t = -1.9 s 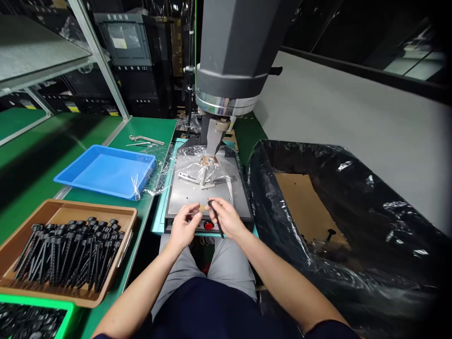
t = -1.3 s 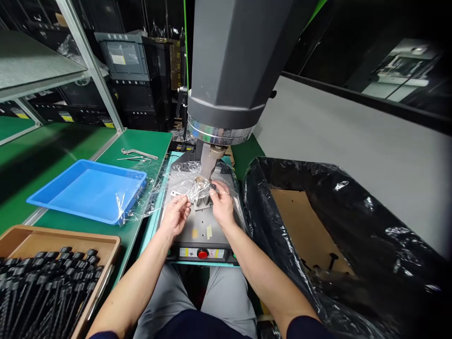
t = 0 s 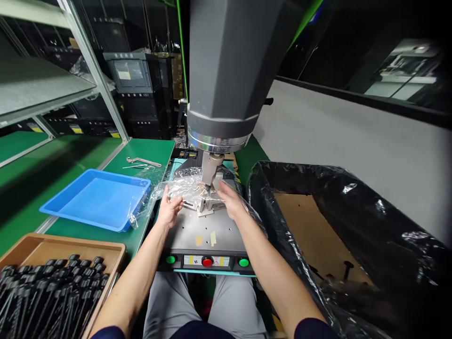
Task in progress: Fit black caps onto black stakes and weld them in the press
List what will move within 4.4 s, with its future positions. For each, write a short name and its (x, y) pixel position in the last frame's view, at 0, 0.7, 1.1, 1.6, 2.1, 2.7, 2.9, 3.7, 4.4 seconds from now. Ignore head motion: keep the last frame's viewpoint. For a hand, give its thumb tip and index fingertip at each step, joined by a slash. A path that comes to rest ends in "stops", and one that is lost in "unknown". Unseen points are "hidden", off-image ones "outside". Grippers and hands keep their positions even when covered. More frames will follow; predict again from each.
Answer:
left hand: (182, 198)/(169, 186) (182, 201)/(173, 192) (181, 201)/(175, 197) (181, 201)/(175, 196) (175, 205)/(174, 206) (174, 263)/(175, 263) (178, 258)/(177, 264) (192, 258)/(192, 258) (187, 203)/(188, 203)
right hand: (217, 191)/(217, 181) (203, 228)/(206, 215) (218, 205)/(214, 206) (217, 208)/(214, 208) (211, 231)/(206, 235) (239, 266)/(238, 268) (240, 262)/(238, 265) (221, 273)/(220, 279) (216, 208)/(217, 196)

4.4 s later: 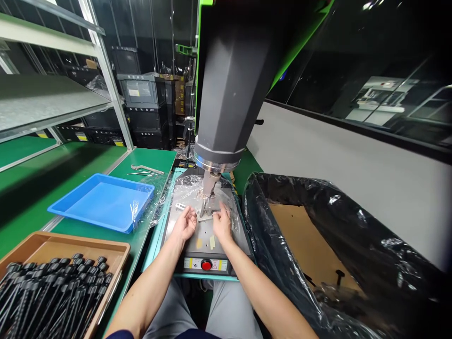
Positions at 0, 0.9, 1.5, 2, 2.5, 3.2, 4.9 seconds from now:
black stake with cap: (208, 202) (208, 195) (210, 249) (203, 255) (189, 260) (141, 291) hidden
left hand: (189, 207)/(190, 207) (185, 201)/(183, 198) (182, 226)/(179, 225) (204, 265)/(202, 265) (192, 274)/(194, 272) (148, 302)/(148, 296) outside
right hand: (216, 212)/(217, 202) (207, 196)/(207, 190) (207, 254)/(208, 242) (199, 262)/(201, 248) (185, 267)/(183, 263) (133, 293)/(136, 288) unknown

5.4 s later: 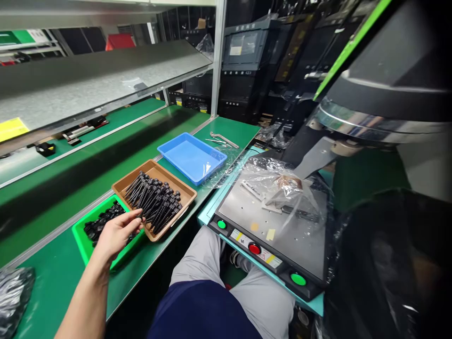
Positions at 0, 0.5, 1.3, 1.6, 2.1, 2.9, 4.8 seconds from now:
black stake: hidden hidden (254, 256) (255, 257) (260, 265) (292, 199) (292, 190)
round black cap: (140, 216) (227, 224) (244, 230) (249, 231) (259, 241) (296, 191) hidden
clear plastic film sheet: (275, 186) (275, 186) (275, 186) (275, 186) (275, 186) (267, 173) hidden
left hand: (144, 219)/(143, 211) (221, 221)/(225, 219) (242, 228)/(243, 223) (246, 229)/(249, 225) (256, 243)/(262, 237) (258, 185)/(256, 185) unknown

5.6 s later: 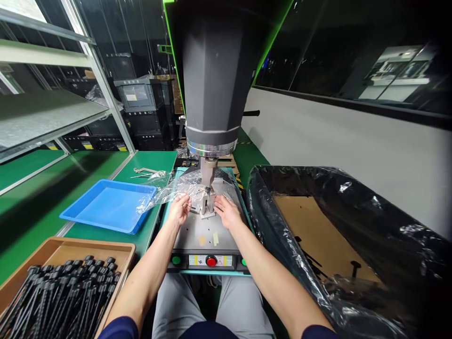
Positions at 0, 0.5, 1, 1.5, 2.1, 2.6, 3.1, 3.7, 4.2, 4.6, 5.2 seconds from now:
black stake: (207, 201) (207, 201) (207, 201) (207, 201) (207, 201) (207, 201) (207, 201) (205, 195) (213, 218) (211, 234) (198, 250)
round black cap: hidden hidden hidden hidden hidden hidden hidden (209, 191) (214, 215) (212, 229) (199, 230)
clear plastic film sheet: (183, 190) (185, 193) (189, 197) (191, 194) (191, 194) (191, 194) (190, 190) (185, 190) (186, 193) (189, 203) (189, 203)
left hand: (189, 196)/(185, 194) (188, 199)/(186, 199) (184, 202)/(185, 205) (181, 264)/(179, 270) (187, 257)/(184, 265) (197, 209)/(197, 210) (192, 200)/(192, 201) (191, 193)/(188, 194) (188, 201)/(186, 202) (208, 244)/(205, 233) (202, 261)/(203, 259)
right hand: (221, 194)/(217, 197) (222, 198)/(217, 203) (227, 224)/(224, 229) (242, 263)/(240, 265) (230, 258)/(229, 266) (205, 212)/(203, 209) (214, 199)/(216, 192) (208, 193)/(206, 186) (211, 220)/(213, 212) (208, 237)/(210, 227) (198, 246)/(194, 242)

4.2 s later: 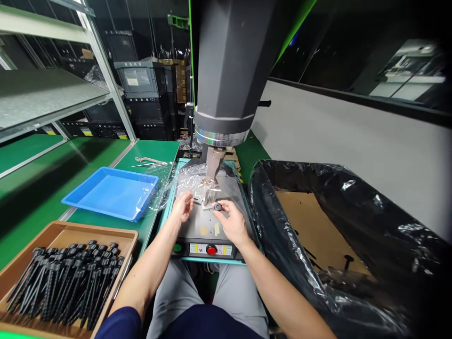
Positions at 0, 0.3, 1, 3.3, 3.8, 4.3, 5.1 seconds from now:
black stake: (218, 209) (216, 225) (203, 239) hidden hidden hidden hidden
black stake: hidden hidden hidden hidden hidden (263, 281) (210, 284)
round black cap: (218, 206) (216, 220) (202, 221) hidden hidden hidden hidden
round black cap: hidden hidden hidden hidden (104, 287) (169, 248) (194, 260)
left hand: (191, 192)/(189, 193) (210, 234)/(208, 223) (205, 249)/(206, 248) outside (109, 295)/(111, 274) (168, 253)/(172, 241) (193, 268)/(198, 253)
right hand: (214, 211)/(216, 203) (212, 227)/(214, 218) (202, 236)/(197, 232) unknown

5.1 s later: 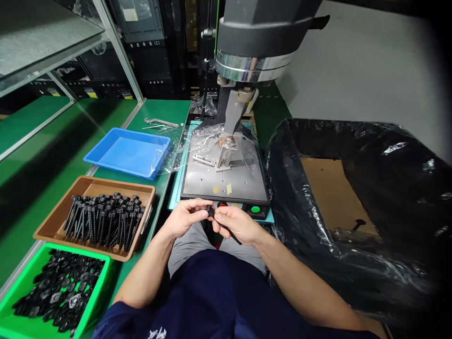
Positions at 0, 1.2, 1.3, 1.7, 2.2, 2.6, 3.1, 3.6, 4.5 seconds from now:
black stake: (224, 227) (217, 222) (217, 220) (229, 215) (225, 212) (230, 181) (233, 148) (230, 146) (226, 152)
round black cap: (209, 209) (216, 217) (217, 215) (230, 211) (226, 203) (230, 166) (235, 144) (233, 141) hidden
left hand: (208, 215)/(213, 204) (219, 221)/(224, 216) (220, 221)/(224, 218) (231, 218)/(231, 212) (226, 210)/(226, 204) (213, 162)/(214, 166) (212, 152)/(209, 154) (211, 146)/(208, 146) (212, 148)/(208, 145)
right hand: (214, 213)/(217, 228) (220, 221)/(220, 227) (221, 220)/(221, 227) (229, 213)/(224, 213) (228, 208)/(222, 199) (229, 167)/(228, 164) (233, 147)/(233, 142) (225, 141)/(227, 135) (237, 155)/(238, 138)

